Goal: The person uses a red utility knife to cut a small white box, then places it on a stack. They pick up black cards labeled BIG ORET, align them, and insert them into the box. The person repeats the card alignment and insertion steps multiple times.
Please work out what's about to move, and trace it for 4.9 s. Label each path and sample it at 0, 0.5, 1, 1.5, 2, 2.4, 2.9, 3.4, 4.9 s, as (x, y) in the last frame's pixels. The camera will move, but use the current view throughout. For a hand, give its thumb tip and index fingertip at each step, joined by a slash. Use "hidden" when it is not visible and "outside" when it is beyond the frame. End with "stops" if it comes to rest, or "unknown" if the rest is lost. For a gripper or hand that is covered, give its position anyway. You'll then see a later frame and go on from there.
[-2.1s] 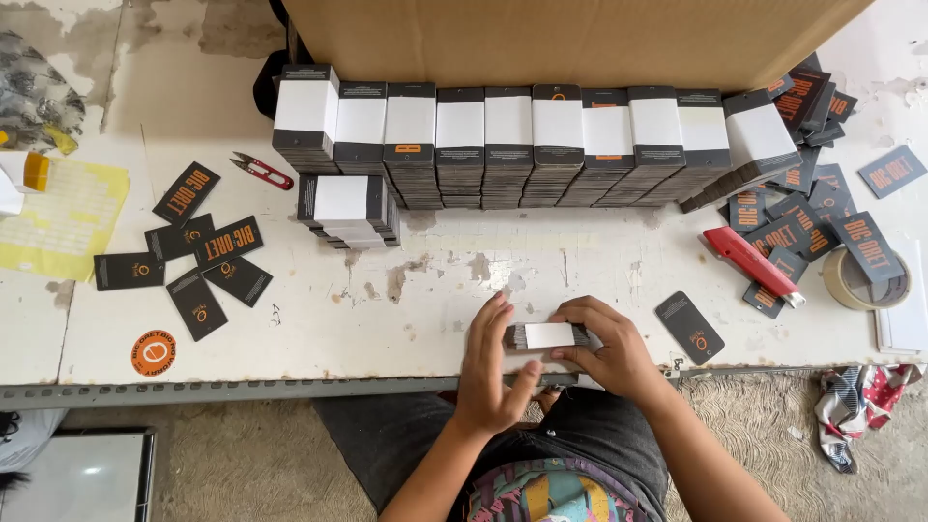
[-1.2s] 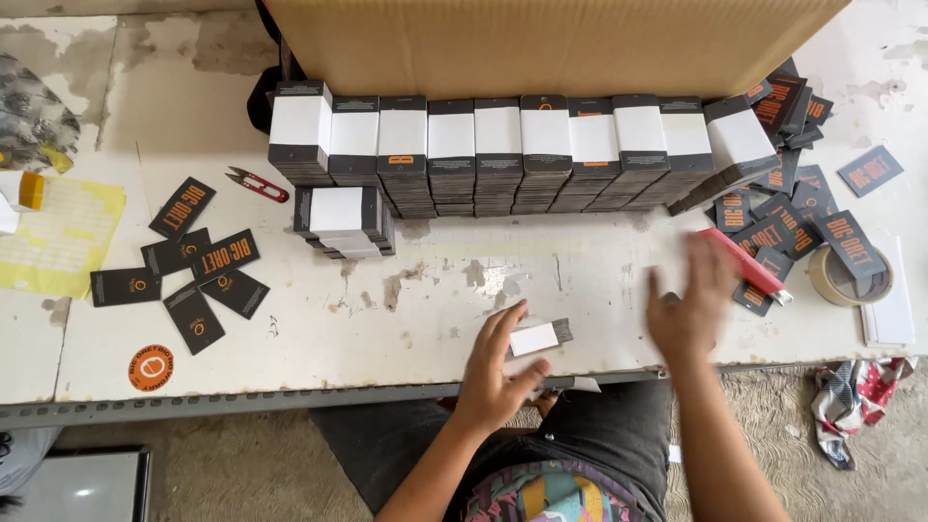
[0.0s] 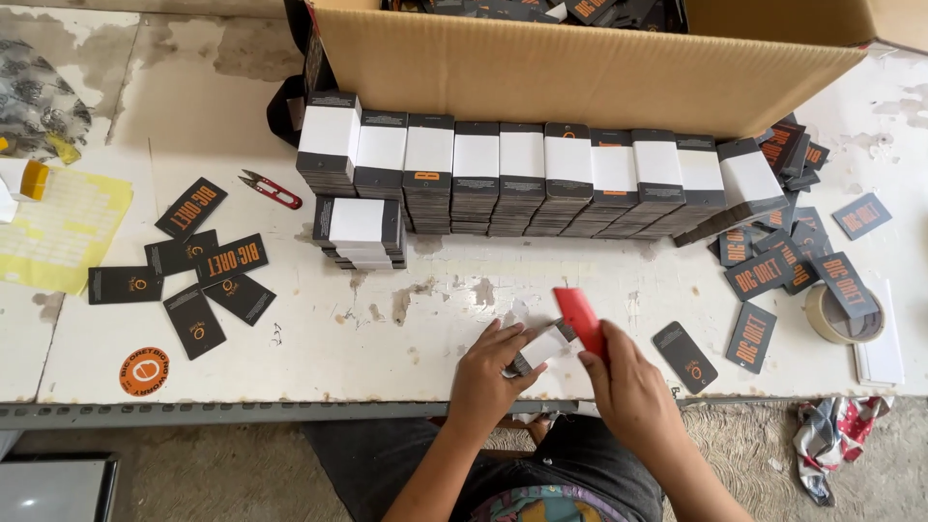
red utility knife: (583, 325) (583, 331) (587, 318) (566, 329) (601, 310) (609, 332) (618, 324) (584, 318) (545, 337)
left hand: (546, 367)/(533, 330) (545, 367)/(533, 332) (544, 365)/(532, 335) (544, 367)/(533, 334) (544, 366)/(524, 331) (550, 359)/(534, 334) (560, 366)/(548, 311) (554, 357)/(545, 318) (549, 365)/(551, 328)
right hand: (585, 358)/(598, 330) (595, 340)/(572, 337) (596, 355)/(602, 330) (583, 358)/(588, 345) (612, 328)/(608, 316) (618, 354)/(615, 335) (627, 373)/(631, 339) (600, 362)/(610, 347) (573, 387)/(587, 391)

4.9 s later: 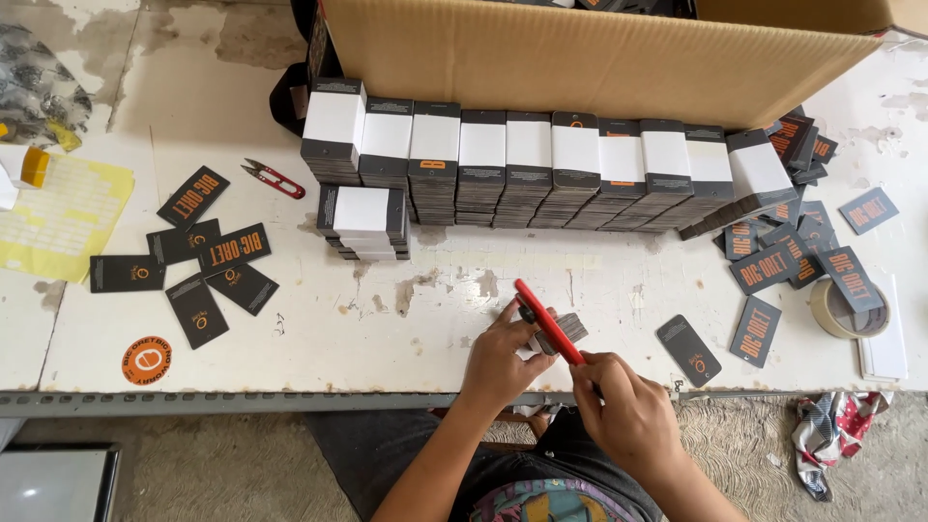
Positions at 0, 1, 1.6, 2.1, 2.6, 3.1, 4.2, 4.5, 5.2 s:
white-banded bundle of black cards: (558, 334) (554, 339) (552, 333) (551, 336) (550, 334) (545, 335) (502, 346) (499, 346) (507, 343)
red utility knife: (551, 326) (577, 317) (613, 313) (565, 332) (557, 332) (579, 321) (534, 319) (527, 322) (489, 363)
left hand: (553, 355)/(556, 318) (552, 360)/(555, 314) (560, 354)/(551, 311) (557, 355)/(553, 328) (558, 351)/(553, 331) (557, 352)/(545, 314) (500, 370)/(485, 338) (497, 367)/(482, 340) (502, 366)/(467, 383)
right hand: (578, 376)/(592, 381) (594, 363)/(607, 371) (630, 361)/(649, 379) (580, 380)/(595, 393) (577, 384)/(594, 398) (597, 370)/(613, 373) (552, 361)/(566, 375) (547, 363)/(562, 375) (513, 404)/(527, 414)

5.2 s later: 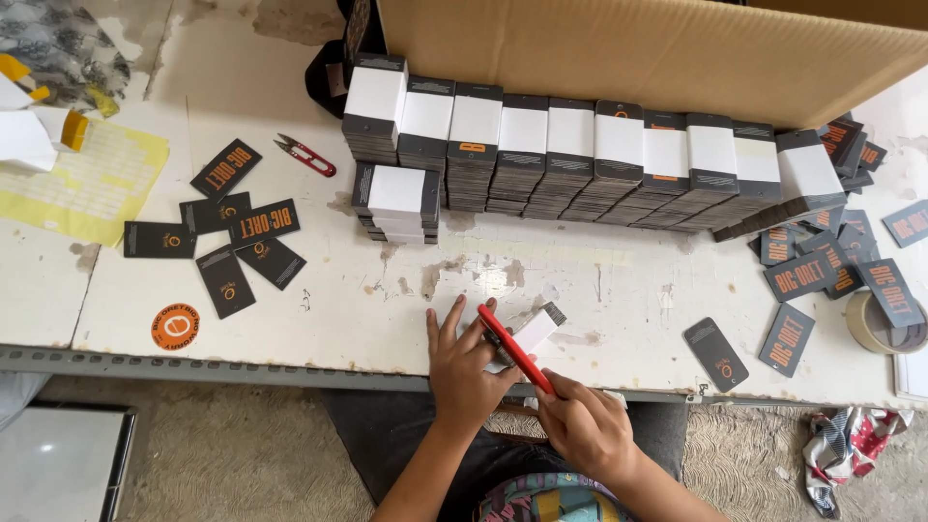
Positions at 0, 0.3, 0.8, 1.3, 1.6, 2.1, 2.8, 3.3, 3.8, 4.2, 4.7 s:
white-banded bundle of black cards: (534, 332) (533, 334) (527, 326) (549, 306) (543, 311) (543, 309) (546, 316) (555, 307) (557, 317) (569, 316) (576, 315)
red utility knife: (516, 351) (512, 355) (645, 287) (654, 284) stops
left hand: (527, 355)/(491, 369) (532, 363)/(513, 338) (525, 350)/(513, 342) (544, 339)/(534, 283) (547, 331)/(535, 277) (540, 322)/(539, 292) (543, 336)/(542, 296) (561, 355)/(528, 267) (530, 329)/(541, 302) (542, 333)/(542, 295) (556, 299)/(544, 302)
right hand: (540, 393)/(554, 404) (537, 395)/(557, 411) (655, 311)/(667, 323) (551, 334)/(555, 288) (546, 338)/(552, 279) (545, 336)/(551, 277) (572, 316)/(550, 292) (552, 345)/(569, 280) (564, 360)/(587, 281) (576, 336)/(584, 301) (603, 312)/(581, 291)

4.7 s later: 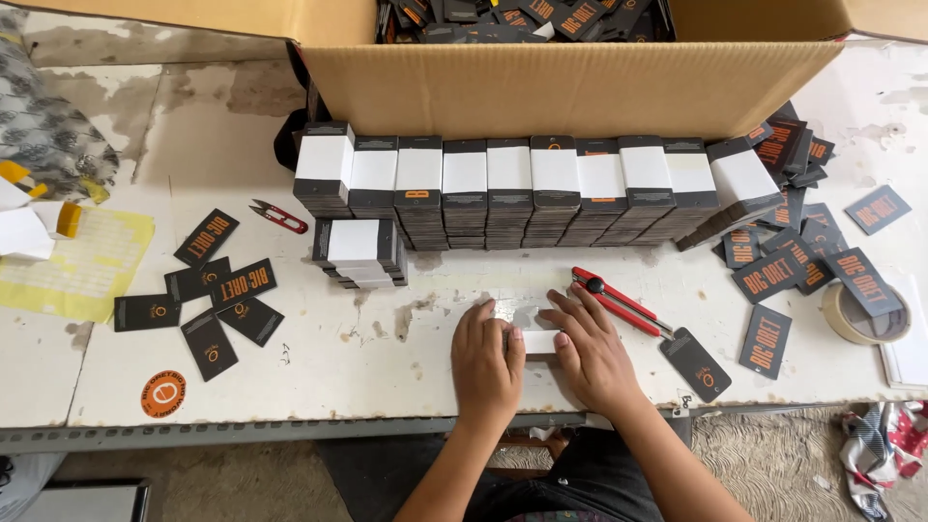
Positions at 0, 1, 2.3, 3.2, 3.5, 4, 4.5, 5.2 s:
white-banded bundle of black cards: (538, 342) (535, 340) (535, 347) (524, 380) (490, 348) (437, 276) (358, 243) (333, 233)
left hand: (515, 329)/(508, 333) (523, 342)/(509, 328) (534, 366)/(500, 321) (513, 373)/(502, 381) (451, 336)/(442, 319) (356, 300)/(308, 264) (369, 308)/(337, 272) (377, 308)/(328, 263)
right hand: (560, 337)/(542, 317) (553, 343)/(553, 329) (542, 359)/(548, 314) (513, 419)/(531, 350) (488, 368)/(486, 325) (445, 298)/(437, 275) (366, 264)/(373, 261) (355, 255)/(365, 232)

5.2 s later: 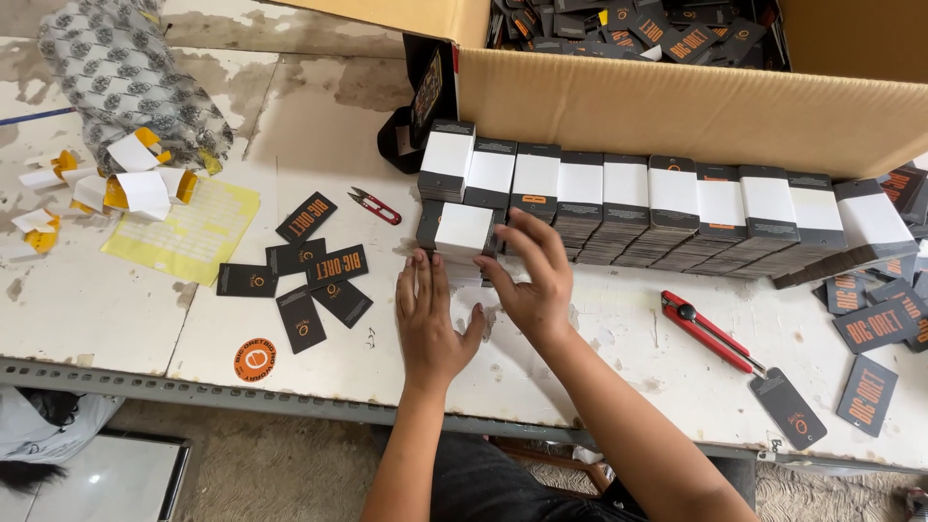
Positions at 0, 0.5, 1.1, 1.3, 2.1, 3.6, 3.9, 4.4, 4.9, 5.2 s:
handful of black BIG ORET cards: hidden hidden hidden hidden hidden (868, 257) (902, 254) (881, 356) (644, 330) (629, 309)
left hand: (475, 306)/(440, 255) (484, 310)/(458, 257) (462, 302)/(442, 268) (459, 306)/(428, 267) (472, 315)/(427, 256) (487, 321)/(472, 287) (470, 321)/(466, 288) (488, 328)/(490, 307) (638, 345)/(635, 335) (617, 310)/(613, 311)
right hand: (479, 251)/(497, 230) (489, 256)/(499, 246) (491, 267)/(504, 246) (492, 269)/(503, 247) (494, 266)/(500, 244) (840, 271)/(873, 262) (923, 264)/(919, 267) (900, 376)/outside (662, 335)/(670, 285) (640, 349)/(653, 310)

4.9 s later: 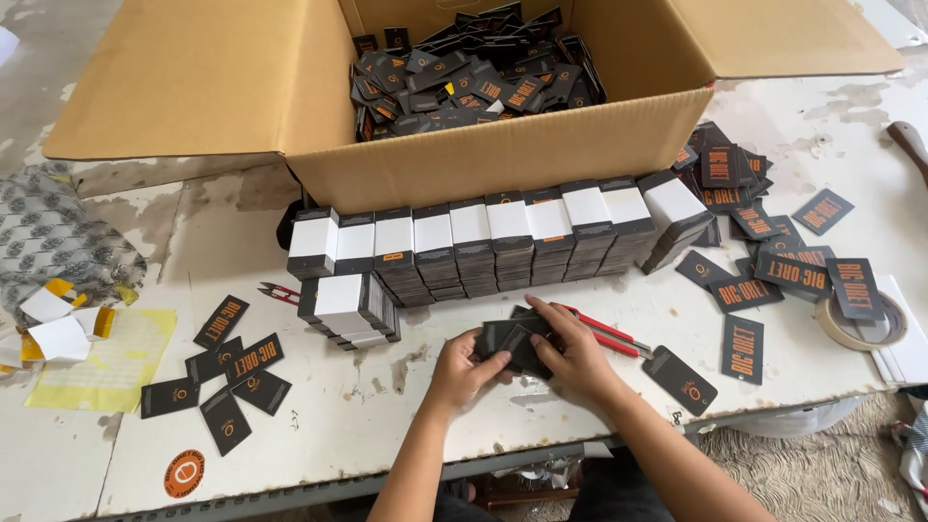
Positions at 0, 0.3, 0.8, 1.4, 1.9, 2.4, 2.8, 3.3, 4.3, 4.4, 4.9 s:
handful of black BIG ORET cards: (515, 342) (502, 327) (508, 332) (512, 326) (506, 332) (523, 350) (509, 330) (512, 355) (485, 362) stops
left hand: (510, 357)/(507, 349) (485, 331)/(486, 333) (486, 342)/(490, 330) (468, 337)/(467, 318) (483, 347)/(484, 321) (436, 328)/(491, 356) (475, 335)/(469, 318) (486, 349)/(498, 346) (484, 344)/(504, 332) (489, 347)/(502, 331) (503, 358)/(503, 339)
right hand: (534, 343)/(526, 298) (524, 360)/(528, 323) (528, 354)/(526, 325) (532, 336)/(533, 322) (533, 332)/(530, 316) (557, 329)/(557, 311) (547, 328)/(549, 313) (523, 349)/(526, 325) (473, 398)/(473, 317) (472, 409)/(471, 326) (474, 411)/(479, 328)

